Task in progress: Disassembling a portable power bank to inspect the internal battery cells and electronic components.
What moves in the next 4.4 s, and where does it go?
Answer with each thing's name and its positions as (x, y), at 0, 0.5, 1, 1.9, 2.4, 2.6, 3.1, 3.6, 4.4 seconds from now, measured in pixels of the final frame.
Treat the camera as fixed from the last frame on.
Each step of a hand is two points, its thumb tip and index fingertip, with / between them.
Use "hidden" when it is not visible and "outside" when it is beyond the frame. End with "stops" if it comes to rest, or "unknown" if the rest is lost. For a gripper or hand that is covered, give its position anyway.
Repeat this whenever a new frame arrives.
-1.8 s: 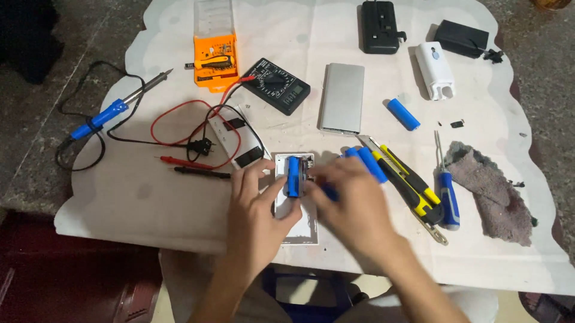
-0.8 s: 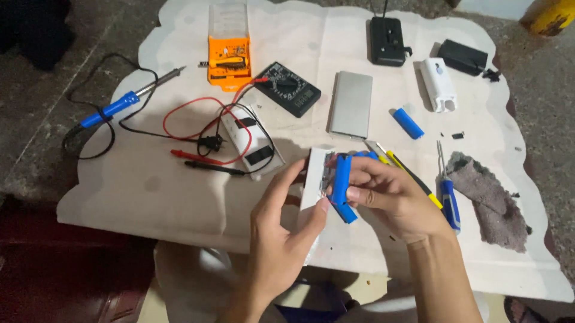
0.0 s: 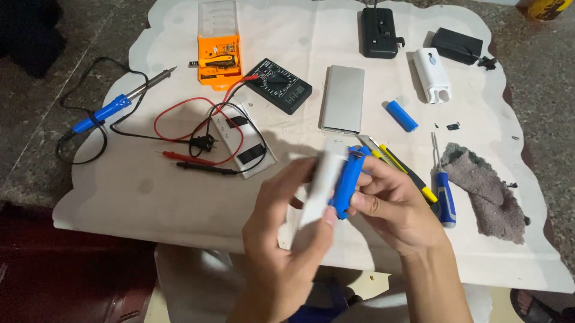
white power bank casing: (319, 196) (322, 205) (321, 197) (325, 199) (325, 206) (324, 209) (325, 210) (322, 213) (319, 212)
blue cylindrical battery cell: (348, 182) (317, 189) (315, 188) (306, 181) (308, 180) (308, 182) (307, 185) (310, 185) (313, 186)
small circuit board with wires: hidden (335, 169) (330, 172) (319, 165) (323, 170) (322, 173) stops
left hand: (325, 210)/(309, 167) (306, 194)/(295, 171) (314, 192)/(297, 167) (303, 186)/(290, 166) (304, 177)/(294, 174) (305, 178)/(293, 176) (304, 178)/(289, 183) (314, 185)/(292, 191) (316, 187)/(293, 189)
right hand: (349, 200)/(339, 177) (316, 202)/(331, 188) (314, 203)/(332, 190) (342, 206)/(355, 186) (344, 209)/(335, 191) (334, 213)/(330, 195) (334, 210)/(331, 199) (326, 218)/(324, 211) (330, 211)/(327, 211)

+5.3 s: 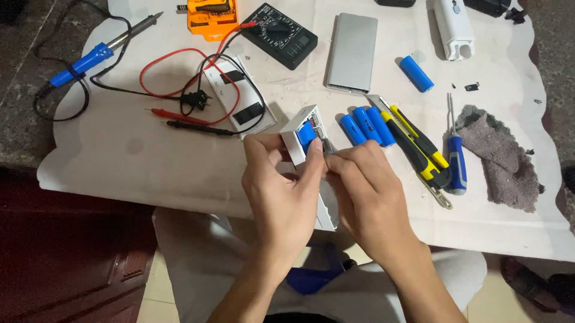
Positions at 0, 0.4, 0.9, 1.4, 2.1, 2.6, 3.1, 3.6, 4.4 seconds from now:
white power bank casing: (314, 169) (314, 175) (312, 175) (320, 170) (326, 169) (326, 181) (332, 182) (334, 188) (314, 197)
blue cylindrical battery cell: (310, 144) (305, 148) (305, 151) (307, 146) (317, 156) (326, 168) (334, 139) (335, 143) (336, 144)
small circuit board with wires: (319, 133) (315, 136) (318, 140) (322, 135) (333, 136) (328, 145) (328, 154) (327, 160) (318, 163)
left hand: (316, 144)/(290, 150) (310, 144)/(282, 148) (306, 141)/(286, 141) (298, 138)/(295, 133) (308, 151)/(296, 152) (295, 146)/(288, 138) (300, 148)/(314, 126) (310, 146)/(309, 144) (306, 148)/(312, 148)
right hand: (328, 169)/(325, 164) (334, 171)/(323, 175) (327, 188)/(322, 188) (337, 177)/(333, 174) (319, 175)/(329, 158) (335, 188)/(338, 169) (351, 147)/(338, 154) (334, 150)/(329, 137) (347, 139)/(336, 140)

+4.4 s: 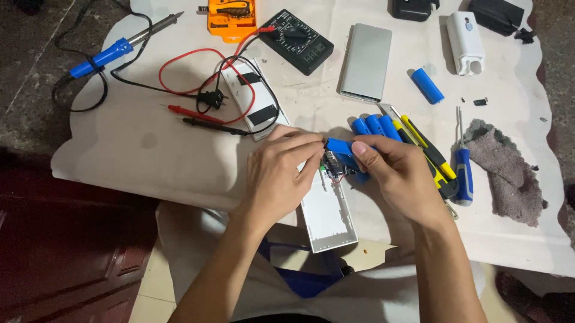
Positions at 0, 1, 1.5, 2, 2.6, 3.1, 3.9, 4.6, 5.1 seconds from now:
white power bank casing: (324, 199) (326, 199) (326, 199) (324, 198) (337, 202) stops
blue cylindrical battery cell: (348, 149) (349, 152) (352, 150) (351, 147) (362, 134) (366, 146) (424, 212) (408, 181) (405, 177)
scrap of black tape: (324, 143) (326, 148) (326, 147) (324, 143) (331, 133) (334, 139) (357, 179) (328, 103) (326, 106)
left hand: (319, 151)/(326, 151) (322, 150)/(323, 152) (322, 146)/(323, 153) (328, 155)/(328, 129) (330, 140)/(328, 135) (329, 144)/(327, 141) (353, 179)/(353, 175) (331, 102)/(327, 103) (324, 109)/(328, 91)
right hand: (360, 144)/(348, 145) (356, 149)/(345, 147) (351, 149)/(346, 147) (350, 146)/(348, 134) (362, 135)/(358, 124) (372, 148)/(363, 138) (426, 214)/(398, 216) (407, 191)/(413, 175) (404, 184)/(409, 171)

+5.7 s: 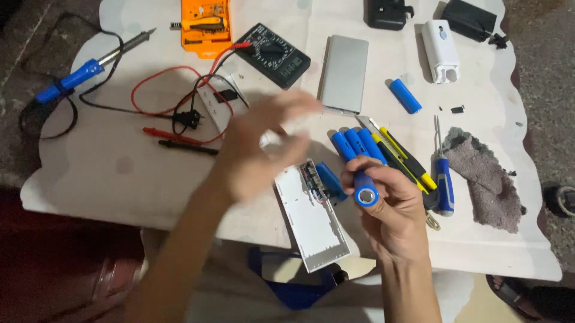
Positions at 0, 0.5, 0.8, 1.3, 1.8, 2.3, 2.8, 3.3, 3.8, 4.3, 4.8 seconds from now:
white power bank casing: (311, 215) (311, 215) (311, 215) (311, 215) (310, 216) (305, 188) (306, 189) (313, 190) (311, 186) (309, 185) (300, 181)
blue cylindrical battery cell: (365, 188) (362, 185) (351, 173) (351, 195) (434, 124) (408, 128) stops
blue cylindrical battery cell: (405, 96) (405, 96) (405, 96) (405, 96) (405, 96) (405, 96) (422, 120) (392, 184) (343, 186) (324, 201) (311, 194)
small circuit board with wires: (313, 181) hidden hidden hidden (311, 182) (287, 163) (289, 164) (292, 163) (294, 161) (293, 161) (290, 167)
left hand: (311, 139)/(318, 108) (362, 192)/(368, 165) (335, 186)/(332, 166) (339, 190)/(341, 168) (291, 181)/(291, 158) (259, 171)/(270, 144) (269, 172)/(276, 147) (275, 166)/(280, 149) (275, 166)/(276, 157) stops
right hand: (364, 199)/(367, 175) (354, 189)/(350, 161) (361, 188)/(380, 155) (349, 213)/(366, 185) (439, 130)/(448, 125) (421, 119)/(428, 114) (410, 137)/(408, 117) (390, 208)/(367, 182) (356, 201)/(341, 182) (330, 209)/(326, 187) (309, 175)/(307, 173)

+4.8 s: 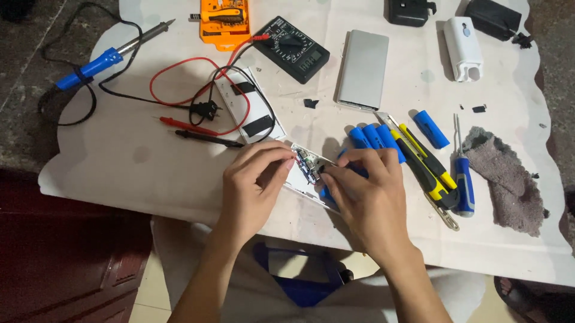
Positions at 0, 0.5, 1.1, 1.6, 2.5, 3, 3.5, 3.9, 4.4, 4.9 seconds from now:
white power bank casing: (316, 180) (316, 179) (316, 180) (316, 181) (311, 179) (308, 177) (301, 175) stops
small circuit board with wires: (307, 165) (308, 161) (308, 161) (307, 160) (307, 161) (307, 159) (306, 157) stops
right hand: (326, 174)/(323, 172) (328, 171)/(331, 165) (328, 172)/(332, 163) (326, 170)/(331, 165) (318, 178)/(325, 167) (317, 182)/(315, 172) (320, 176)/(319, 184) (311, 172)/(320, 185) stops

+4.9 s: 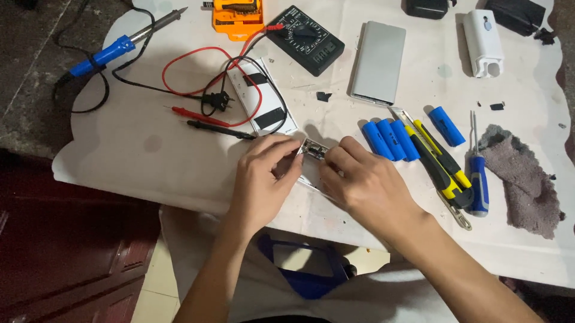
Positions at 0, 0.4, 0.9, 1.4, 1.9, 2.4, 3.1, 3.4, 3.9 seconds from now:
white power bank casing: (311, 169) (313, 167) (313, 169) (324, 174) (337, 176) (337, 175) (329, 174) stops
small circuit board with wires: (315, 150) (316, 148) (317, 148) (319, 150) (325, 155) (327, 153) (327, 151) stops
left hand: (302, 155)/(301, 142) (303, 153)/(303, 139) (302, 153)/(304, 141) (315, 155)/(300, 145) (319, 156)/(300, 147) (318, 151)/(300, 145) (315, 151)/(309, 150) (314, 151)/(309, 151) (313, 148)/(312, 135)
right hand: (321, 165)/(334, 179) (335, 161)/(331, 160) (329, 164)/(333, 174) (338, 168)/(327, 159) (338, 171)/(355, 158) (340, 169)/(353, 155) (338, 171)/(348, 163) (336, 167)/(347, 158) (339, 161)/(346, 153)

